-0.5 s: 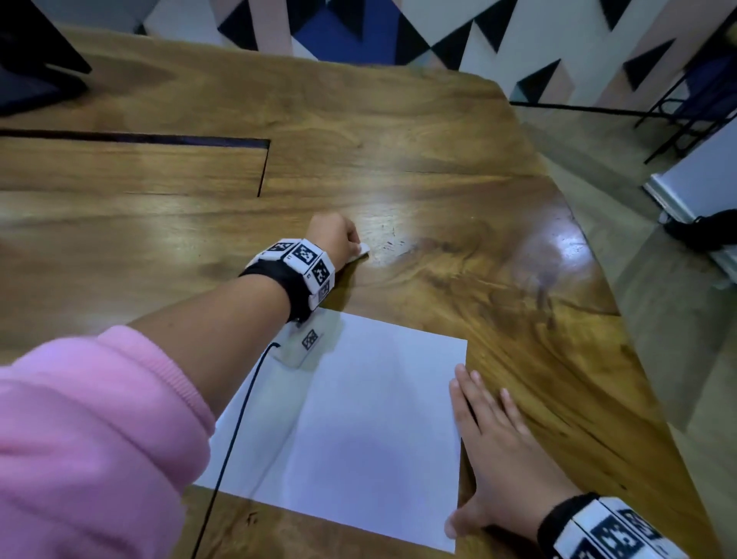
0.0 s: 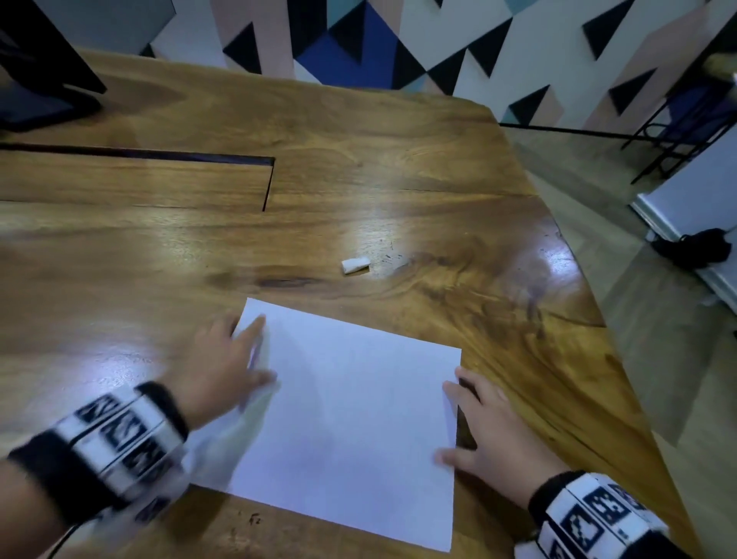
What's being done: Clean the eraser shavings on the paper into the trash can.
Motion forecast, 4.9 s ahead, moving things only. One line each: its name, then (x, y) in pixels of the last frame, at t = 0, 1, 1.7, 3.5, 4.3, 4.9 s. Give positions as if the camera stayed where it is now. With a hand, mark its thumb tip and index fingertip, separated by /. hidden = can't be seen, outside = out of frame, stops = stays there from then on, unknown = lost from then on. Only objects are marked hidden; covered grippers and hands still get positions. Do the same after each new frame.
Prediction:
white sheet of paper: (340, 415) (337, 434) (341, 450) outside outside outside
left hand: (277, 372)/(263, 313) (261, 453)/(233, 380) (217, 440)/(229, 415) outside outside outside
right hand: (424, 451)/(439, 366) (429, 371)/(434, 364) (439, 372)/(433, 373) outside outside outside/(162, 550)

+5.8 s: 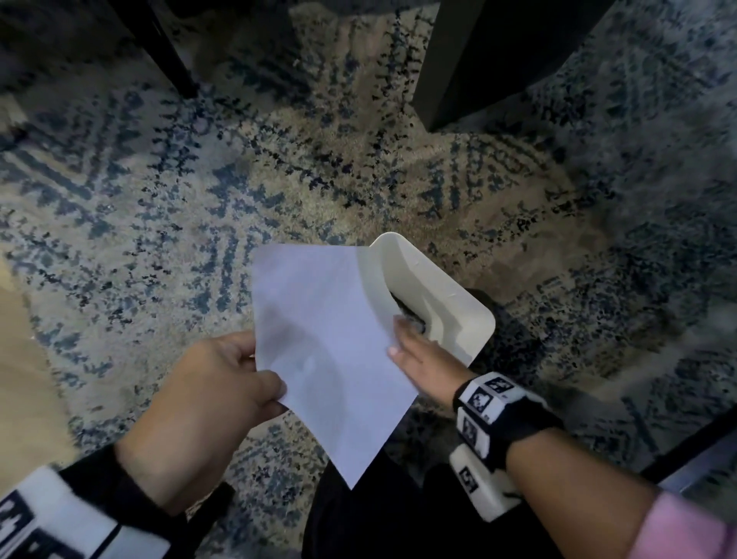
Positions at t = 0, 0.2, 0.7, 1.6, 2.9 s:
white sheet of paper: (332, 346) (333, 346) (339, 354) (331, 369) (344, 344)
left hand: (289, 380)/(314, 347) (294, 380)/(316, 350) (306, 391)/(323, 355) (285, 377)/(308, 371) (303, 366)/(334, 323)
right hand: (386, 346)/(392, 315) (353, 340)/(360, 290) (343, 355)/(344, 314) (371, 335)/(378, 314) (329, 402)/(323, 336)

